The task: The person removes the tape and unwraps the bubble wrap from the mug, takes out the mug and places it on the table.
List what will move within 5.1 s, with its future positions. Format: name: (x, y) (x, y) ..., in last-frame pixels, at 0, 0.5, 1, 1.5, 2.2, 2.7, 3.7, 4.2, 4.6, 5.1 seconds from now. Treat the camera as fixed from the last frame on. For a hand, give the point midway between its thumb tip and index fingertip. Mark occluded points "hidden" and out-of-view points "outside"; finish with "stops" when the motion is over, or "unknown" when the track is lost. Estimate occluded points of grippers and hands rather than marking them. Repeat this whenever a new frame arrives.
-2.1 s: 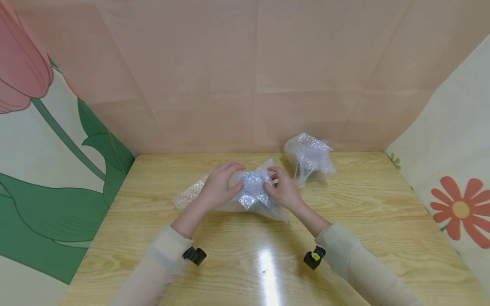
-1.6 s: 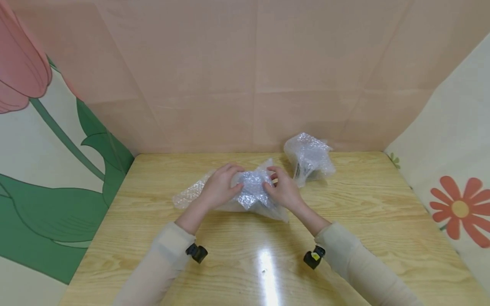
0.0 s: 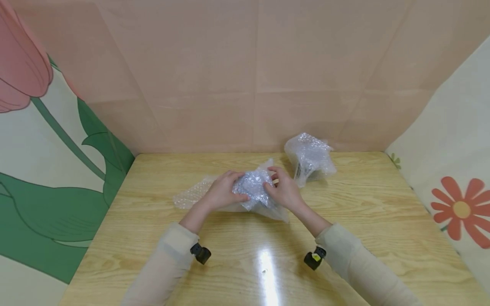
right hand: (276, 176) (276, 177) (273, 179) (270, 188) (268, 197) (271, 197) (271, 196) (276, 194) (280, 193) (285, 193)

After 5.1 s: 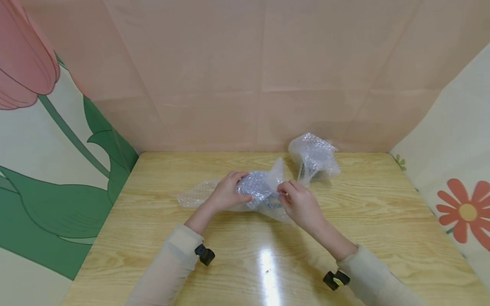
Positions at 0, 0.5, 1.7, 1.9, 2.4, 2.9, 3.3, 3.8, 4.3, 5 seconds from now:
right hand: (290, 193) (302, 190) (329, 194) (331, 194) (334, 197) (337, 199) (339, 199) (339, 199) (341, 195) (340, 183)

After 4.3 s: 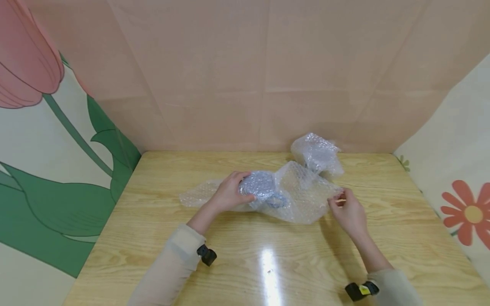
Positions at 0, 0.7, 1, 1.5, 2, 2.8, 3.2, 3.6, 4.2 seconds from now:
right hand: (344, 196) (344, 183) (340, 180) (329, 175) (317, 175) (298, 186) (291, 193) (286, 195) (285, 194)

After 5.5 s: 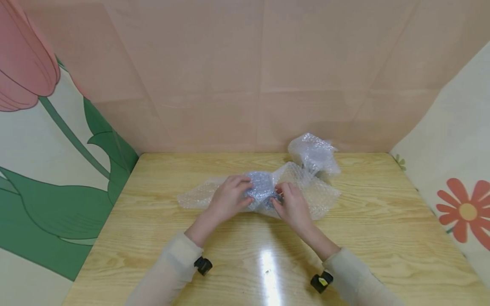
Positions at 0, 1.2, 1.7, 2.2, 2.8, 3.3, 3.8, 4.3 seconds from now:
left hand: (263, 193) (263, 196) (264, 193) (263, 190) (261, 179) (255, 167) (249, 158) (247, 150)

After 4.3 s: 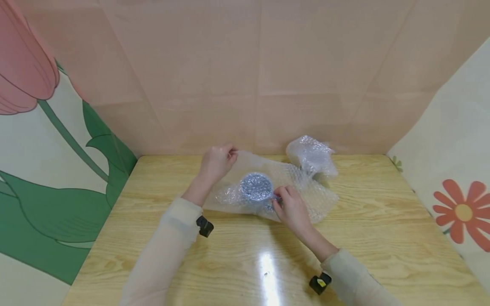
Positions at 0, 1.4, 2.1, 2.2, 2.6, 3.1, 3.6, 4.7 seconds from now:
left hand: (245, 152) (249, 141) (250, 145) (251, 145) (251, 145) (250, 146) (250, 149) (254, 169)

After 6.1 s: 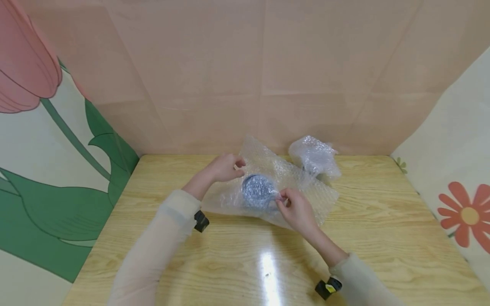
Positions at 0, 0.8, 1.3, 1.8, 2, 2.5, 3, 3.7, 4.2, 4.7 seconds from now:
clear bubble wrap sheet: (261, 191) (261, 194) (261, 196) (261, 199) (261, 201) (260, 206) (259, 209) stops
left hand: (254, 169) (261, 182) stops
right hand: (287, 201) (289, 212) (289, 217) (285, 232) (283, 239) (281, 257) (280, 265) (278, 268) (277, 260) (281, 230)

